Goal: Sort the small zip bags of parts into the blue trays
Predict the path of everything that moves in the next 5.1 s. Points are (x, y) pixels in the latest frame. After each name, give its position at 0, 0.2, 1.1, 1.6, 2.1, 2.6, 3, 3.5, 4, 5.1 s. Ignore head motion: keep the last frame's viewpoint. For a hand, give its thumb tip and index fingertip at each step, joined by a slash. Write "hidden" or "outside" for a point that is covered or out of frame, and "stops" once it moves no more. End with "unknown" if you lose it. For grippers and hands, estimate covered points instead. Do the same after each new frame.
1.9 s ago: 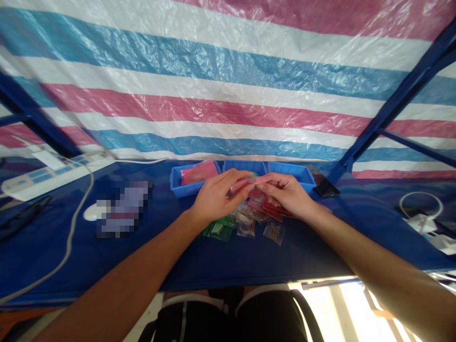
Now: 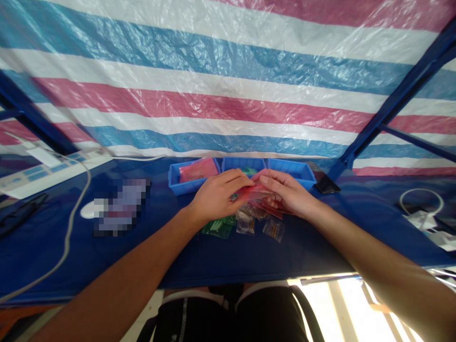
left hand: (249, 194)/(256, 188) (249, 200)/(256, 192) (248, 189)/(254, 183) (251, 189)/(253, 178) (250, 189)/(252, 177) (250, 195)/(257, 181) (251, 198)/(259, 185) (252, 192)/(259, 186) (245, 182)/(248, 176) (245, 189)/(258, 182)
right hand: (261, 179)/(254, 183) (258, 186)/(253, 187) (261, 180)/(254, 171) (259, 183)/(255, 177) (260, 182)/(256, 178) (258, 187)/(256, 183) (256, 193)/(254, 187) (264, 171)/(265, 174) (266, 177)/(258, 178) (262, 178)/(258, 176)

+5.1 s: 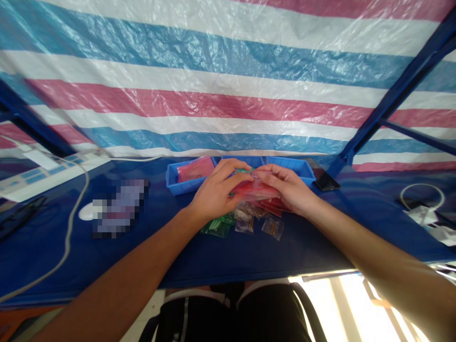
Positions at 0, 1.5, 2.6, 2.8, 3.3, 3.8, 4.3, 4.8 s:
pink zip bag of parts: (251, 187) (251, 184) (246, 178) (246, 182) (248, 181) (248, 187) stops
left hand: (243, 188)/(255, 181) (246, 188)/(256, 180) (243, 185)/(249, 178) (245, 187)/(248, 180) (247, 189)/(248, 181) (246, 194)/(239, 197) (247, 195)/(238, 201) (247, 198)/(237, 203)
right hand: (260, 176)/(256, 174) (262, 172)/(254, 176) (265, 172)/(255, 173) (260, 177)/(254, 177) (260, 176)/(255, 180) (257, 181)/(252, 185) (257, 184)/(251, 187) (254, 188)/(251, 190)

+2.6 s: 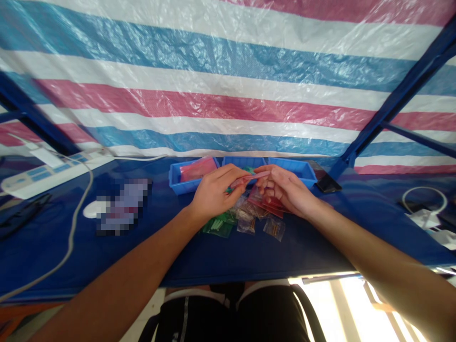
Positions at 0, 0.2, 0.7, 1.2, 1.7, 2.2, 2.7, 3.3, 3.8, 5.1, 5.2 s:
pink zip bag of parts: (249, 179) (248, 182) (250, 181) (250, 187) (250, 189) (251, 190) (252, 191) (258, 177) (253, 174) hidden hidden
left hand: (245, 185)/(251, 178) (247, 188)/(250, 180) (249, 190)/(250, 181) (248, 194)/(240, 197) (248, 196)/(239, 201) (248, 198)/(238, 203) (249, 201)/(242, 204) (258, 193)/(255, 164) (246, 179)/(249, 173) unknown
right hand: (267, 172)/(257, 174) (262, 178)/(256, 177) (262, 176)/(257, 180) (259, 182)/(254, 185) (259, 185)/(253, 188) (256, 188)/(253, 190) (254, 197)/(253, 195) (268, 170)/(267, 180) (274, 160)/(266, 170) (266, 178)/(263, 179) (266, 178)/(263, 179)

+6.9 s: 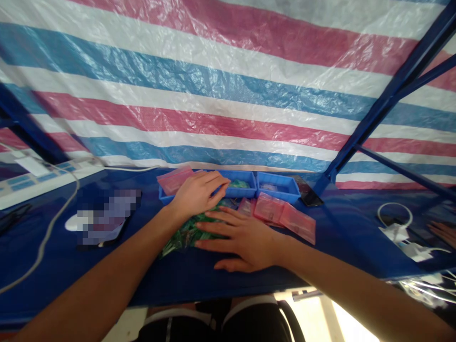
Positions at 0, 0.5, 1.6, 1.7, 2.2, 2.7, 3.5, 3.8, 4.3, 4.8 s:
green zip bag of parts: hidden hidden (217, 203) (217, 204) (228, 191) (229, 192) (231, 191) (233, 191) (228, 192) (232, 194)
left hand: (225, 187)/(229, 184) (215, 188)/(221, 183) (218, 197)/(223, 196) (218, 198)/(221, 198) (227, 198)/(229, 181) (226, 198)/(232, 188) (224, 195)/(231, 188) (231, 204)/(235, 180) (226, 198)/(231, 190) (234, 210)/(237, 183)
right hand: (219, 264)/(202, 243) (222, 232)/(213, 231) (229, 218)/(230, 195) (229, 221)/(229, 198) (239, 197)/(239, 191) (240, 194)/(238, 194) (238, 196)/(236, 192) (243, 190)/(244, 196) (241, 193)/(239, 188) (240, 193)/(243, 178)

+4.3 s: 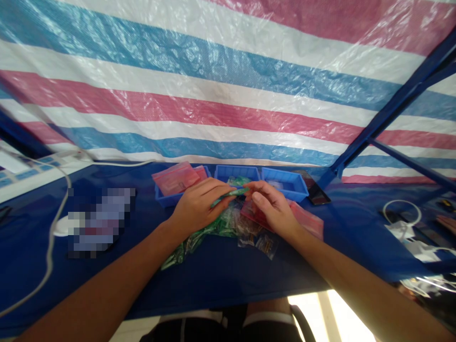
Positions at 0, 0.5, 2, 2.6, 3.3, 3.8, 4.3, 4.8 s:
green zip bag of parts: (232, 194) (237, 196) (238, 200) (233, 202) (234, 207) (241, 204) (232, 199) (236, 201)
left hand: (230, 200)/(236, 192) (239, 214)/(243, 185) (232, 205)/(242, 199) (232, 204)/(239, 197) (239, 217)/(246, 197) (234, 209)/(248, 201) (231, 202)/(238, 194) (234, 207)/(240, 197)
right hand: (248, 197)/(245, 190) (247, 196)/(248, 178) (247, 193)/(250, 205) (244, 204)/(242, 200) (246, 198)/(250, 210) (249, 190)/(256, 212) (248, 200)/(243, 194) (243, 205)/(244, 207)

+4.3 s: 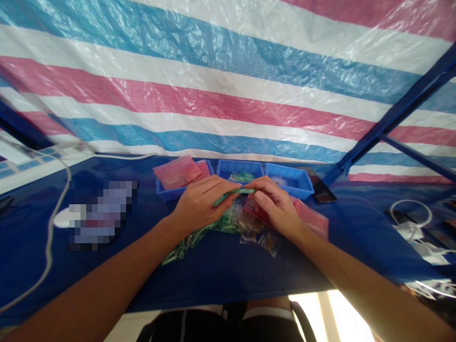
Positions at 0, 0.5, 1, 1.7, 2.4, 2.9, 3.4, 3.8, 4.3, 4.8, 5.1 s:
green zip bag of parts: (235, 194) (239, 196) (239, 197) (238, 198) (238, 198) (238, 198) (239, 188) (243, 196) (247, 190) (240, 193) (242, 193)
left hand: (234, 198)/(242, 189) (237, 202)/(243, 192) (243, 214)/(250, 193) (241, 209)/(245, 200) (240, 208)/(244, 202) (240, 207)/(244, 203) (238, 199)/(240, 186) (238, 203)/(247, 197) (243, 209)/(246, 179) (237, 198)/(243, 191) (241, 202)/(242, 181)
right hand: (252, 195)/(246, 189) (246, 200)/(247, 203) (252, 191)/(255, 202) (250, 192)/(257, 205) (250, 192)/(256, 202) (251, 191)/(252, 198) (249, 195)/(251, 192) (255, 187)/(249, 187) (254, 187)/(261, 200) (259, 185)/(252, 181) (250, 194)/(253, 200)

